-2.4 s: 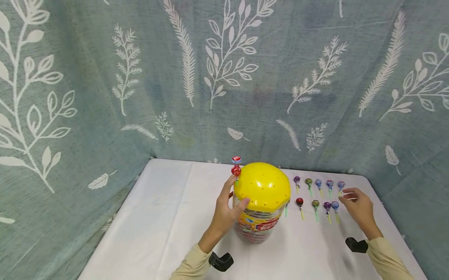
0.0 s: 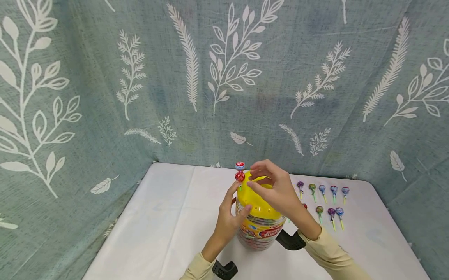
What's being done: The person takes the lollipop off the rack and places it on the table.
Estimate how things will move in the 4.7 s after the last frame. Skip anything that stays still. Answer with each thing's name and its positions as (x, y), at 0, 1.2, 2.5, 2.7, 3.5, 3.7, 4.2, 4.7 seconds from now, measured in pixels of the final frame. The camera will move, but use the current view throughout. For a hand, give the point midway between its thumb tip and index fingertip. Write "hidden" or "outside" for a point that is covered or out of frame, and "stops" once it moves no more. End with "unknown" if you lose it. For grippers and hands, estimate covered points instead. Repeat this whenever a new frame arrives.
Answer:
red-wrapped lollipop: (240, 177) (241, 173) (290, 164) (298, 165) (326, 176) (330, 180) (344, 188) (353, 195)
right hand: (241, 176) (234, 173) (281, 165) (290, 166) (317, 178) (321, 182) (335, 188) (342, 195)

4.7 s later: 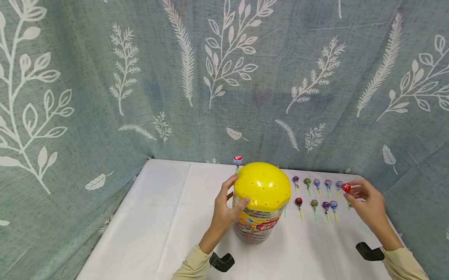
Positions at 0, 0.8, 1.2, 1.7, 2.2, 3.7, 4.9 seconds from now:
red-wrapped lollipop: (347, 188) (344, 199) (343, 204) stops
right hand: (337, 189) (336, 200) (336, 204) (335, 208) (336, 198) (266, 163) (229, 163)

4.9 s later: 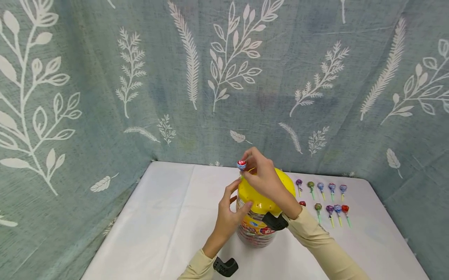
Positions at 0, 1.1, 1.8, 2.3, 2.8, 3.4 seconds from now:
blue lollipop with red and white top: (242, 166) (282, 155) (312, 163) (334, 172) (347, 180) (351, 192)
right hand: (233, 166) (273, 156) (304, 165) (325, 173) (338, 181) (342, 191)

